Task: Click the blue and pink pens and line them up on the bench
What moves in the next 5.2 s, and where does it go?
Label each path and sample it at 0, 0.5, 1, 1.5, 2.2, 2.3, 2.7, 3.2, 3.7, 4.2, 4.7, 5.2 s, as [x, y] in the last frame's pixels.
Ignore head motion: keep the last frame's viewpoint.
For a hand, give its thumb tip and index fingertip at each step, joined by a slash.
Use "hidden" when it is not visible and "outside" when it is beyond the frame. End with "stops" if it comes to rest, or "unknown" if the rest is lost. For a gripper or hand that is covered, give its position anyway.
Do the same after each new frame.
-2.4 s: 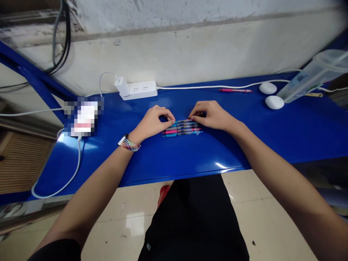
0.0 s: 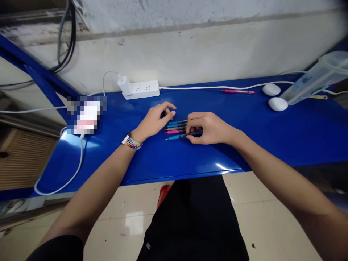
blue click pen: [184, 136] [188, 112] [183, 104] [184, 105] [183, 99] [183, 100] [183, 97] [183, 96] [183, 95] [184, 94] [184, 99] [184, 103]
left hand: [174, 112]/[176, 111] [179, 114]/[178, 113] [173, 108]/[173, 106] [172, 106]/[170, 114] [170, 104]/[169, 101] [165, 99]/[165, 110] [163, 100]/[163, 98] [162, 100]/[161, 95] [161, 100]/[160, 95] [161, 100]/[160, 95] [169, 105]/[168, 103] [166, 103]/[167, 111]
right hand: [189, 136]/[190, 137] [191, 115]/[191, 114] [196, 99]/[198, 101] [195, 102]/[197, 100] [199, 96]/[200, 97] [198, 97]/[199, 97] [201, 98]/[201, 96] [205, 96]/[205, 94] [208, 95]/[209, 91] [209, 93]/[209, 91] [200, 98]/[202, 96] [198, 103]/[200, 100]

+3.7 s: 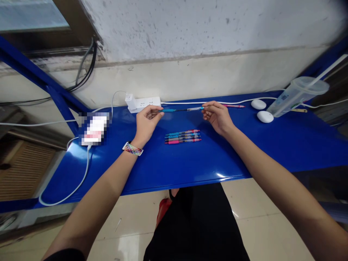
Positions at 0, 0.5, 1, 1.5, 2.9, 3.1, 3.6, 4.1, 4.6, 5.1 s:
blue click pen: [183, 109] [183, 109] [184, 113] [184, 117] [183, 117] [182, 118] [182, 113] stops
left hand: [163, 114]/[162, 110] [164, 114]/[163, 110] [170, 118]/[170, 117] [168, 117]/[168, 124] [174, 119]/[176, 118] [174, 119]/[176, 117] [173, 118]/[171, 114] stops
right hand: [204, 110]/[205, 107] [205, 109]/[205, 106] [197, 113]/[199, 111] [196, 117]/[197, 115] [195, 116]/[196, 114] [195, 118]/[196, 115] [199, 109]/[191, 108] [199, 111]/[190, 109] [201, 109]/[193, 108] [201, 110]/[193, 108]

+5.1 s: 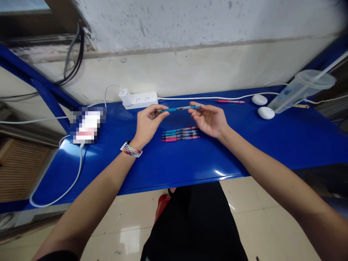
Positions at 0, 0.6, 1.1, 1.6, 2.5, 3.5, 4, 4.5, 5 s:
blue click pen: [180, 108] [181, 107] [181, 107] [181, 108] [182, 107] [181, 126] [182, 126] [181, 133] [181, 133]
left hand: [169, 113]/[169, 110] [169, 113]/[168, 109] [169, 113]/[169, 109] [170, 114]/[169, 110] [170, 114]/[168, 111] [173, 127]/[175, 128] [173, 126]/[174, 128] [169, 116]/[172, 119] [168, 119]/[172, 121]
right hand: [200, 106]/[192, 104] [201, 103]/[191, 102] [199, 103]/[191, 103] [201, 105]/[192, 102] [200, 99]/[190, 102] [193, 124]/[191, 126] [194, 125]/[190, 125] [195, 116]/[190, 115] [194, 123]/[186, 121]

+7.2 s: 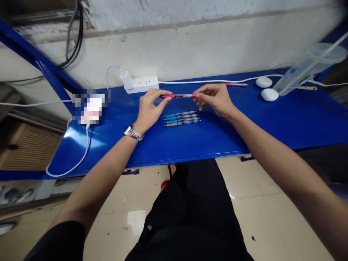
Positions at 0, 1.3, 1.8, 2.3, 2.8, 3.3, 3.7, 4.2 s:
pink click pen: [181, 96] [179, 96] [177, 94] [180, 89] stops
left hand: [171, 98]/[172, 96] [162, 90]/[160, 111] [165, 90]/[164, 103] [165, 95]/[165, 92] [163, 95]/[164, 91] [161, 94]/[162, 93] stops
right hand: [192, 96]/[195, 94] [189, 97]/[191, 95] [191, 95]/[192, 94] [196, 88]/[198, 90] [202, 88]/[201, 89] [202, 89]/[202, 87] [203, 88]/[203, 87] [203, 87]/[205, 87]

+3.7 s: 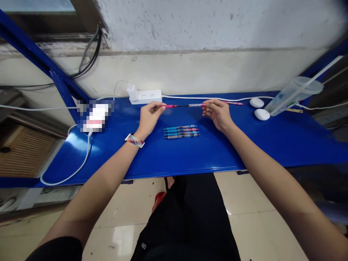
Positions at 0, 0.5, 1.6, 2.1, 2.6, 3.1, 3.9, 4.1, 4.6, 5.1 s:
left hand: [165, 108]/[166, 107] [166, 107]/[166, 107] [174, 112]/[172, 102] [172, 112]/[173, 103] [174, 114]/[175, 113] [175, 113]/[175, 112] [177, 113]/[177, 110] [176, 112]/[177, 111] [175, 111]/[174, 108] [176, 112]/[175, 108]
right hand: [204, 105]/[204, 104] [204, 104]/[206, 104] [197, 109]/[196, 108] [196, 109]/[196, 108] [196, 109]/[196, 109] [196, 109]/[196, 109] [197, 106]/[197, 107] [196, 108]/[196, 108] [202, 102]/[193, 104] [201, 102]/[197, 102]

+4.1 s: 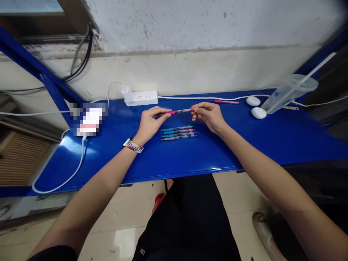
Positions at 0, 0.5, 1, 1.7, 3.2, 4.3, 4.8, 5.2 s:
right hand: [192, 109]/[193, 109] [198, 102]/[189, 104] [197, 102]/[193, 102] [198, 102]/[191, 100] [198, 96]/[186, 101] [206, 91]/[186, 100] [206, 92]/[188, 99] [205, 94]/[189, 101]

